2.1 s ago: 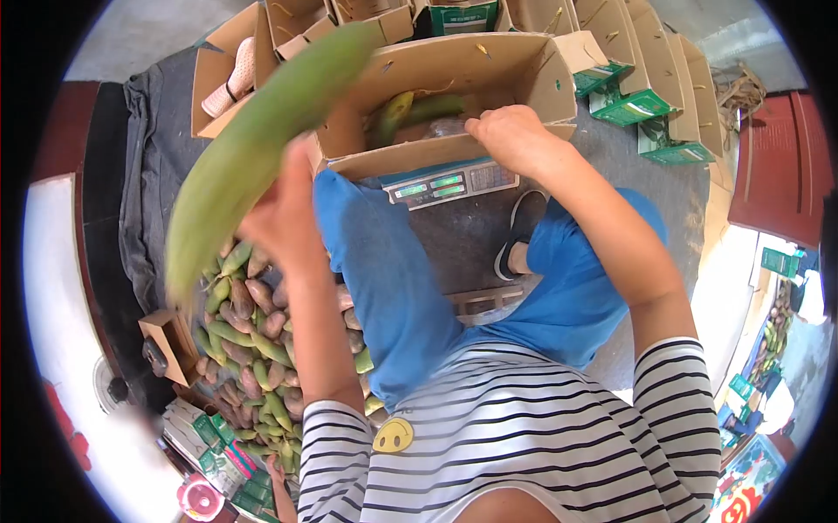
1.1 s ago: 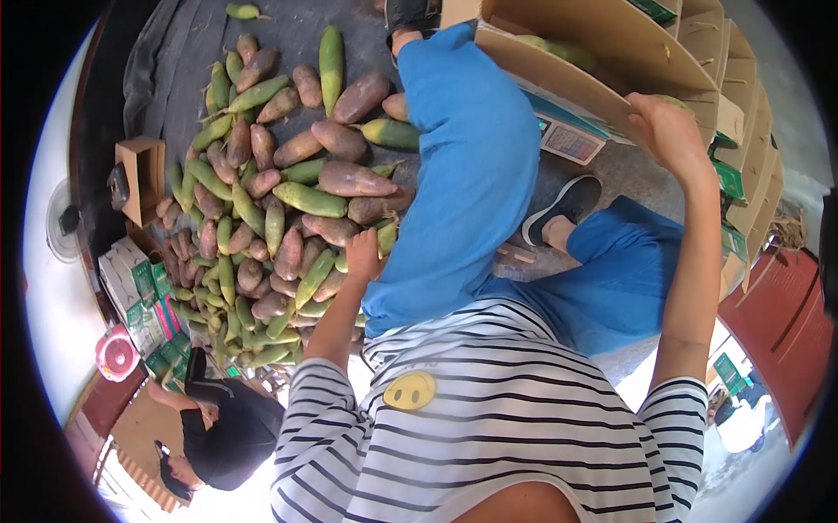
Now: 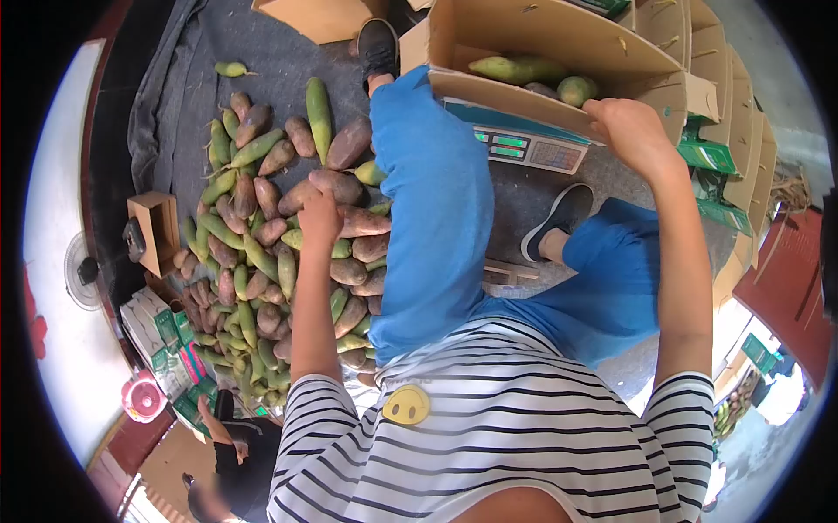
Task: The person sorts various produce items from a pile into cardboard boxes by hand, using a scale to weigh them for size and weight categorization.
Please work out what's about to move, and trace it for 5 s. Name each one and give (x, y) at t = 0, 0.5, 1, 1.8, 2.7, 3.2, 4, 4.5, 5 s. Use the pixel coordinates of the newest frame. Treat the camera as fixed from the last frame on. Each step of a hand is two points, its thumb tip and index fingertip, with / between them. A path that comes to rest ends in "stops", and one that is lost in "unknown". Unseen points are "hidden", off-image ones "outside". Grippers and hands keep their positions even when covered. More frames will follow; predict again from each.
large purple radish: (363, 222) (355, 220) (305, 168) (525, 61) stops
left hand: (339, 213)/(326, 193) (371, 226)/(375, 214) (296, 177)/(277, 170) (412, 66)/(397, 34) (376, 243)/(365, 230) (373, 246)/(362, 231) (317, 243)/(304, 222) (329, 90)/(311, 62) (445, 18)/(419, 14)
right hand: (599, 127)/(600, 119) (597, 123)/(596, 114) (605, 126)/(599, 122) (603, 133)/(599, 131) (642, 99)/(650, 97) (638, 105)/(644, 99) (619, 124)/(621, 109) (628, 132)/(632, 120) (680, 114)/(697, 94)

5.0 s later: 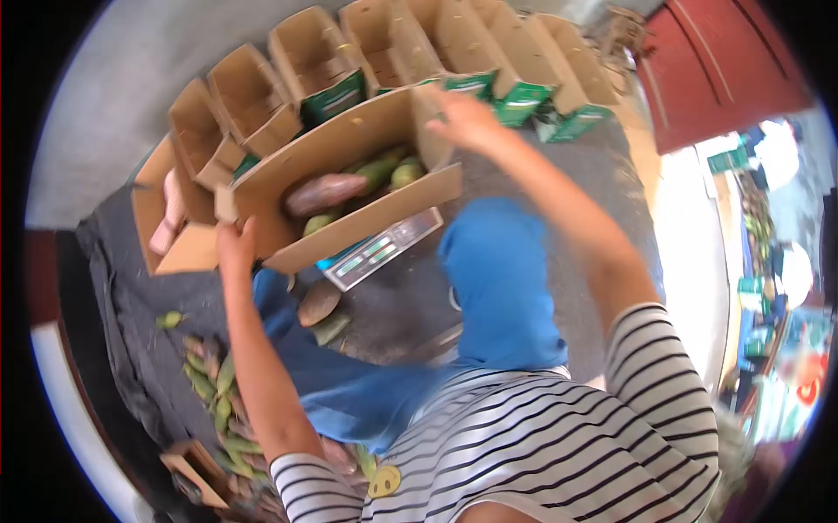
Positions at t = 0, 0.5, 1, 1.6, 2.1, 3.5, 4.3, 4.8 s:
open cardboard box with green print: (340, 177) (350, 179) (563, 210) (635, 375) (635, 365) stops
cardboard box with yellow handles: (572, 78) (572, 78) (572, 78) (572, 78) (572, 78) (611, 225) (552, 141) (340, 182)
left hand: (252, 221)/(239, 228) (258, 224)/(259, 231) (522, 170)/(508, 164) (589, 196)/(583, 180) (329, 244)/(322, 231) (360, 256)/(350, 240) (357, 258)/(346, 244) (369, 282)/(355, 268)
right hand: (431, 125)/(431, 94) (433, 119)/(439, 120) (616, 252)/(612, 258) (600, 421)/(599, 420) (613, 407)/(581, 417) (611, 284)/(622, 280) (592, 223)/(588, 202) (371, 205)/(359, 194)

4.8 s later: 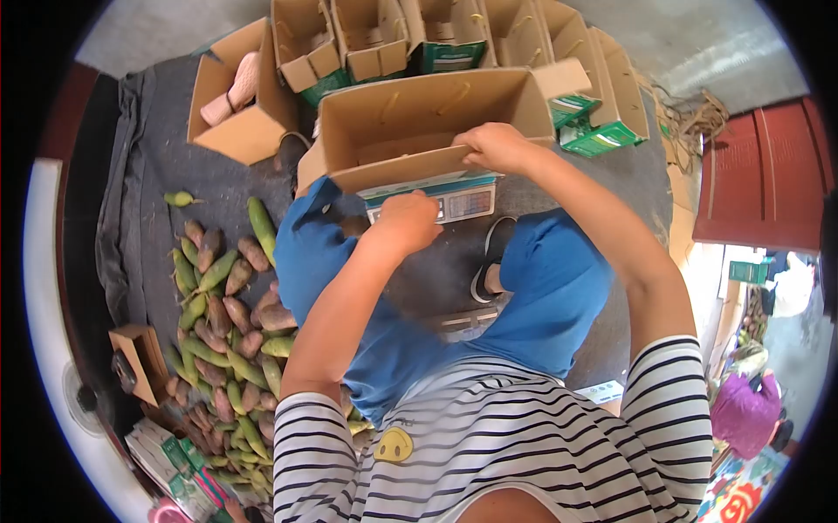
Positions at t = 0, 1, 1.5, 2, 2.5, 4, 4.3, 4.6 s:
left hand: (437, 231)/(427, 213) (311, 322)/(291, 332) (304, 249)/(268, 246) (319, 204)/(266, 155) (383, 143)/(400, 115) (305, 167)/(286, 150) (311, 244)/(290, 231) (310, 314)/(289, 305)
right hand: (468, 162)/(459, 147) (463, 159)/(457, 158) (444, 163)/(439, 151) (442, 160)/(439, 148) (433, 160)/(438, 149) (450, 164)/(443, 155) (452, 163)/(445, 156) (461, 160)/(453, 160)

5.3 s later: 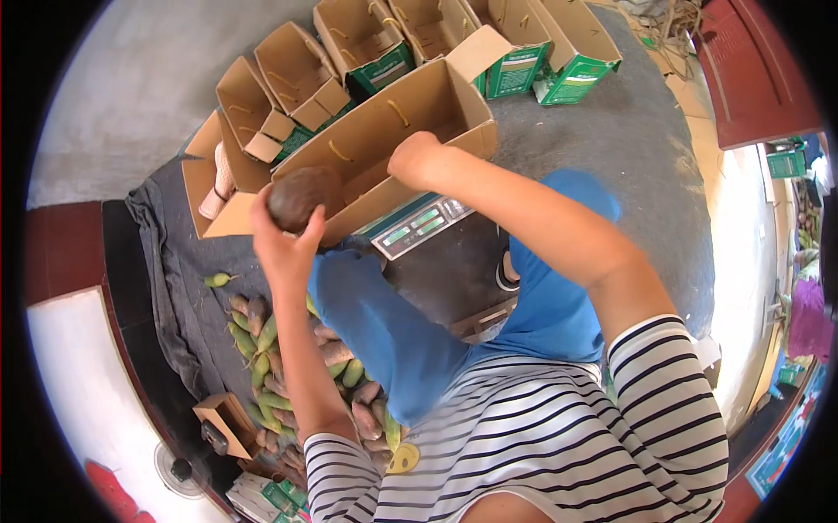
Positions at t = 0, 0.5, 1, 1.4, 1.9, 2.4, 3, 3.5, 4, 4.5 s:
dark purple radish: (301, 197) (361, 184) (394, 158) stops
brownish purple radish: hidden hidden (334, 352) (334, 352) (343, 350) (236, 247) (366, 177) stops
left hand: (318, 211)/(270, 184) (331, 168)/(303, 149) (378, 362)/(365, 359) (362, 365)/(358, 371) (333, 340)/(347, 347) (275, 259)/(250, 247) (265, 254)/(255, 240) (363, 414)/(344, 415) (366, 413)/(354, 408) (365, 420)/(359, 415)
right hand: (411, 172)/(410, 174) (413, 174)/(409, 173) (408, 184)/(396, 170) (401, 183)/(391, 171) (404, 180)/(393, 172) (409, 181)/(397, 171) (412, 176)/(397, 167) (401, 181)/(388, 169) (402, 178)/(390, 164) (407, 179)/(395, 168)

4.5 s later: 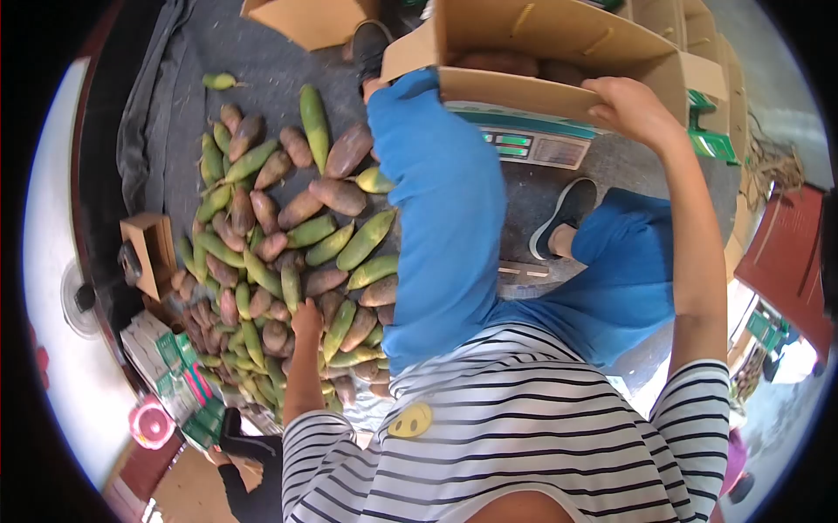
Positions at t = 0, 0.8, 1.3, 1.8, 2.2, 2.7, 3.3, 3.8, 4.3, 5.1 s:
pinkish purple radish: hidden (311, 325) (311, 216) (588, 68) stops
blunt-ended green radish: (291, 285) (291, 285) (291, 285) (291, 285) (291, 285) (290, 272) (302, 262) (283, 205) (291, 198) (298, 220)
left hand: (316, 313)/(311, 305) (316, 319)/(309, 329) (325, 249)/(312, 216) (578, 55)/(582, 13) (361, 261)/(347, 247) (301, 281)/(276, 268) (307, 261)/(289, 257) (264, 221)/(249, 211) (284, 204)/(266, 196) (291, 223)/(277, 220)
right hand: (596, 111)/(589, 90) (599, 116)/(592, 95) (597, 119)/(596, 98) (600, 119)/(596, 100) (595, 117)/(587, 91) (577, 106)/(573, 92) stops

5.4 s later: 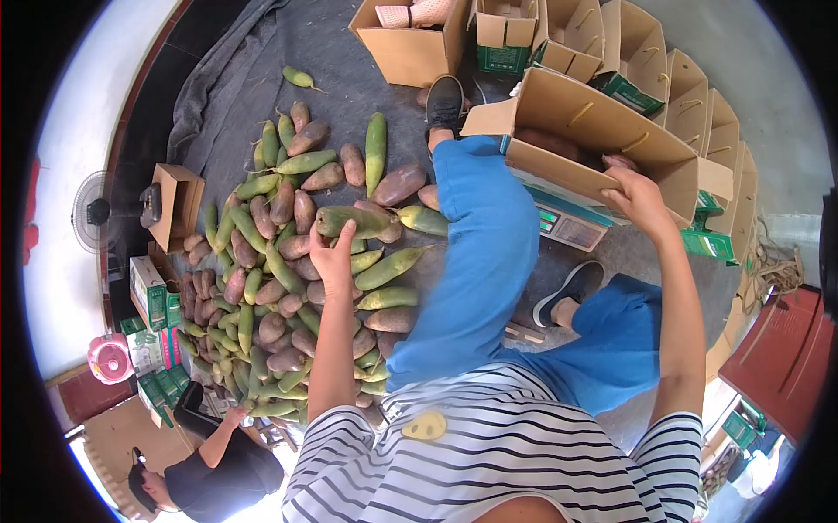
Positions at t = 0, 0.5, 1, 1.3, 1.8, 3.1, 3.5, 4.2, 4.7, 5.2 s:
blunt-ended green radish: (354, 222) (348, 190) (352, 196) (341, 195) (314, 213) (327, 223) stops
tapered green radish: (348, 331) (348, 331) (348, 331) (348, 331) (348, 331) (350, 325) (436, 93) (578, 157) stops
left hand: (350, 222)/(334, 213) (355, 196)/(331, 181) (346, 199)/(332, 188) (331, 196)/(319, 190) (300, 208)/(294, 207) (356, 324)/(344, 309) (442, 125)/(409, 96) (386, 322)/(379, 307) (410, 325)/(416, 309) (388, 316)/(387, 304)

